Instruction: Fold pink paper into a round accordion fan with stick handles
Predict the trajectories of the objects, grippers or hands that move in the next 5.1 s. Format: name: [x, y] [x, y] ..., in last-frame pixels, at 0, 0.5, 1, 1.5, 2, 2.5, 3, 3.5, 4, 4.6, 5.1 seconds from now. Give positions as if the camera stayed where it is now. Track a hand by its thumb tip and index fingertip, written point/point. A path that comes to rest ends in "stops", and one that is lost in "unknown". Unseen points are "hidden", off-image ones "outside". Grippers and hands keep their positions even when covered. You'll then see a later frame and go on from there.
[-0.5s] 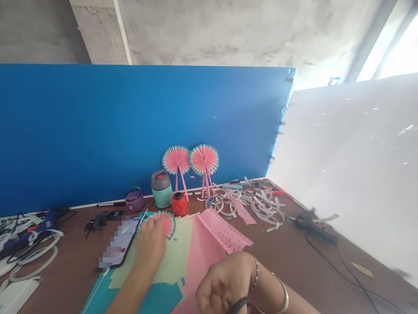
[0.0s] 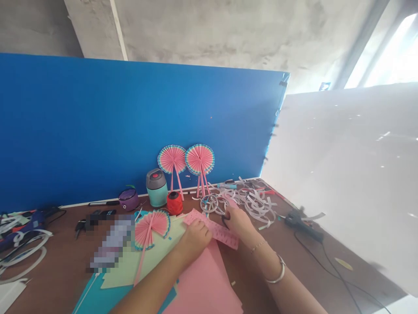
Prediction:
pink patterned paper sheet: [212, 229] [186, 238] [180, 240] [180, 236] [180, 236] [183, 236] [184, 238] [181, 232] stops
left hand: [204, 236]/[208, 239] [185, 255]/[189, 260] [178, 258]/[182, 263] [174, 250]/[171, 262] [172, 250]/[170, 259] [175, 260]/[194, 253] [167, 262]/[181, 260] [165, 263]/[182, 253] [163, 264]/[174, 251] [159, 266]/[165, 257] [158, 246]/[161, 247]
right hand: [227, 220]/[227, 220] [225, 223]/[223, 221] [204, 252]/[202, 257] [205, 245]/[206, 254] [207, 249]/[207, 253] [207, 250]/[215, 245] [221, 247]/[224, 242] [194, 269]/[183, 251] [197, 258]/[190, 253] [201, 256]/[194, 258] [200, 256]/[195, 259]

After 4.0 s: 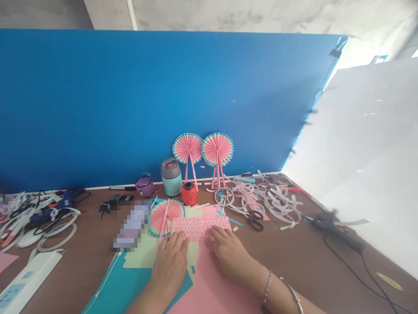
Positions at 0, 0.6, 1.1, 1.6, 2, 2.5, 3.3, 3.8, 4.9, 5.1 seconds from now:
left hand: [179, 252]/[189, 240] [175, 254]/[181, 245] [174, 234]/[177, 235] [168, 238]/[171, 244] [167, 236]/[170, 239] [191, 261]/[201, 239] [189, 250]/[189, 235] [188, 244]/[191, 253] [179, 245]/[186, 251] [181, 250]/[187, 253]
right hand: [213, 252]/[205, 245] [217, 250]/[209, 250] [216, 249]/[211, 251] [216, 247]/[209, 249] [217, 247]/[208, 248] [216, 248]/[210, 250] [211, 240]/[213, 247] [212, 242]/[210, 245] [215, 234]/[215, 240] [214, 239]/[216, 246]

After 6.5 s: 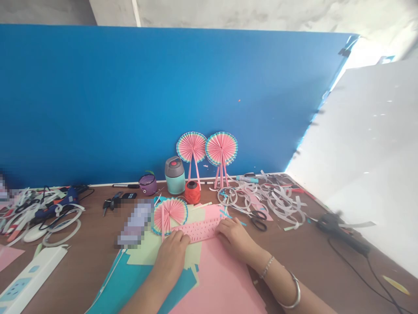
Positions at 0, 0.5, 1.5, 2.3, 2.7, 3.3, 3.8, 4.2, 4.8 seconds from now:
left hand: [179, 246]/[188, 248] [177, 246]/[187, 248] [180, 246]/[186, 251] [184, 243]/[190, 244] [187, 241]/[190, 245] [185, 238]/[191, 243] [183, 239]/[192, 242] [185, 244]/[192, 244] [187, 254]/[195, 235]
right hand: [222, 232]/[219, 239] [226, 232]/[221, 237] [224, 236]/[224, 242] [225, 231]/[221, 238] [219, 230]/[220, 237] [222, 229]/[219, 236] [224, 230]/[218, 235] [222, 233]/[220, 241] [227, 239]/[220, 242]

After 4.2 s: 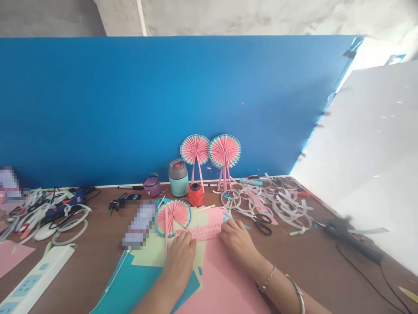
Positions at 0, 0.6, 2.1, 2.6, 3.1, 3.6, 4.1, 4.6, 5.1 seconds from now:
left hand: [189, 247]/[195, 247] [190, 257]/[198, 238] [191, 257]/[201, 239] [192, 258]/[204, 239] [183, 255]/[189, 239] [185, 252]/[191, 247] [193, 250]/[198, 250] [192, 249]/[197, 249] [188, 248]/[196, 249]
right hand: [226, 236]/[224, 244] [231, 242]/[224, 246] [219, 237]/[214, 238] [220, 231]/[218, 237] [240, 232]/[233, 232] [219, 238]/[218, 244] [223, 239]/[219, 245] [223, 237]/[220, 245] [228, 234]/[225, 241]

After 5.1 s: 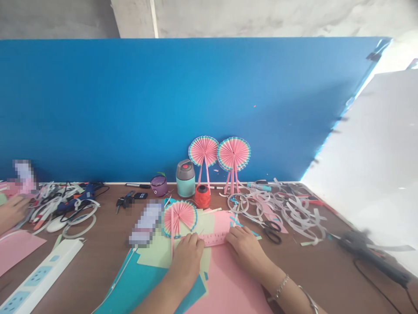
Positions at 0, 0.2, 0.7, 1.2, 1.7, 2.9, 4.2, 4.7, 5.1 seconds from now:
left hand: [194, 251]/[201, 252] [193, 252]/[202, 252] [197, 254]/[204, 253] [196, 252]/[202, 256] [188, 255]/[199, 256] [195, 249]/[199, 255] [199, 260]/[203, 257] [188, 261]/[189, 261] [186, 261]/[189, 259]
right hand: [234, 239]/[231, 247] [243, 237]/[240, 244] [246, 229]/[242, 232] [235, 245]/[229, 250] [232, 242]/[230, 250] [233, 241]/[233, 250] [234, 246]/[226, 247] [253, 249]/[245, 247] [240, 232]/[236, 228]

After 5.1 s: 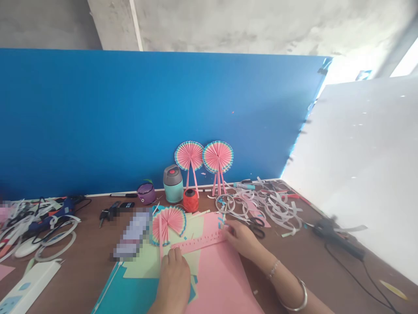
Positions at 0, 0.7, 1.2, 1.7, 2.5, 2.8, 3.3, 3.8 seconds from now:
pink patterned paper sheet: [197, 242] [207, 202] [192, 206] [188, 205] [186, 207] stops
black-handled scissors: [251, 224] [251, 224] [240, 218] [242, 214] [217, 241] stops
left hand: [175, 268]/[179, 265] [205, 244]/[204, 235] [203, 224]/[203, 230] [199, 221]/[200, 228] [197, 221]/[198, 226] stops
right hand: [227, 231]/[223, 228] [226, 224]/[230, 228] [249, 224]/[243, 220] [254, 226]/[245, 218] [219, 255]/[216, 249] stops

